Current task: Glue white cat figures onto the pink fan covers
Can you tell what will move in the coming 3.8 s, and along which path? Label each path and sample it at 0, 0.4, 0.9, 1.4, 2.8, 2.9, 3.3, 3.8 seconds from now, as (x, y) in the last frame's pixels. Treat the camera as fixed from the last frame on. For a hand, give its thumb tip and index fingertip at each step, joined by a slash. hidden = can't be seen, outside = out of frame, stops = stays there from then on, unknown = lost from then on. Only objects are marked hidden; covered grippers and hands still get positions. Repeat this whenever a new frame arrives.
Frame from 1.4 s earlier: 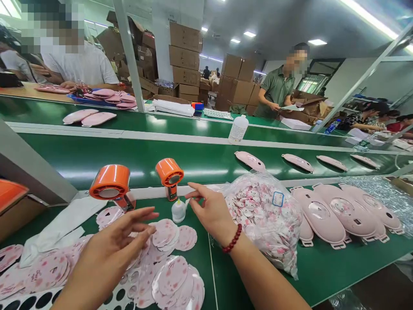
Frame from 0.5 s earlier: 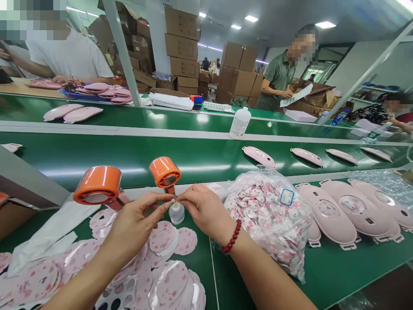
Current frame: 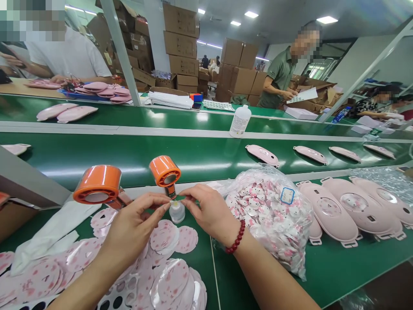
right hand: (183, 202)/(178, 199) (183, 208)/(180, 209) (181, 209)/(178, 208) (180, 211)/(177, 208) (180, 211)/(175, 210) (178, 212)/(173, 211) (178, 215)/(172, 211) (177, 220)/(170, 213)

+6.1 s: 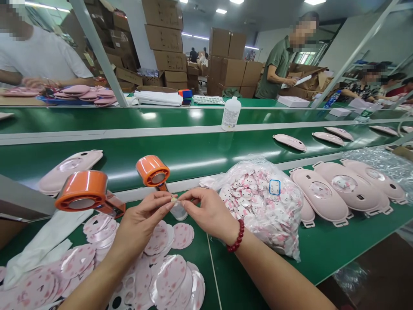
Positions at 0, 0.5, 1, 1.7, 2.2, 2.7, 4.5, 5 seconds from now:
small translucent glue bottle: (179, 210) (175, 213) (174, 217) (174, 217) (174, 218) (173, 219) (172, 222) (171, 218)
pink oval fan cover: (70, 171) (70, 171) (70, 171) (70, 171) (70, 171) (70, 171) (70, 171) (132, 164)
right hand: (183, 204)/(174, 205) (179, 205)/(172, 208) (173, 210)/(178, 201) (177, 212)/(175, 204) (173, 212)/(170, 213) (170, 212)/(170, 217) (170, 214)/(169, 215) (174, 212)/(170, 215)

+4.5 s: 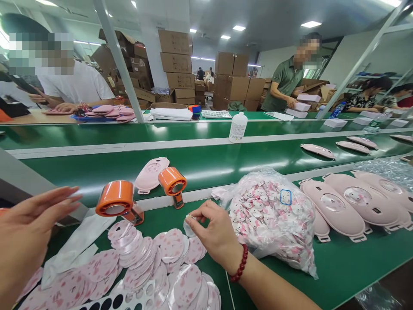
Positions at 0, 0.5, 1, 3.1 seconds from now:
small translucent glue bottle: (189, 227) (189, 224) (189, 223) (200, 228)
pink oval fan cover: (152, 175) (161, 172) (163, 172) outside
right hand: (188, 219)/(188, 221) (193, 217)/(189, 220) (187, 219)/(187, 214) (202, 300)/(189, 274)

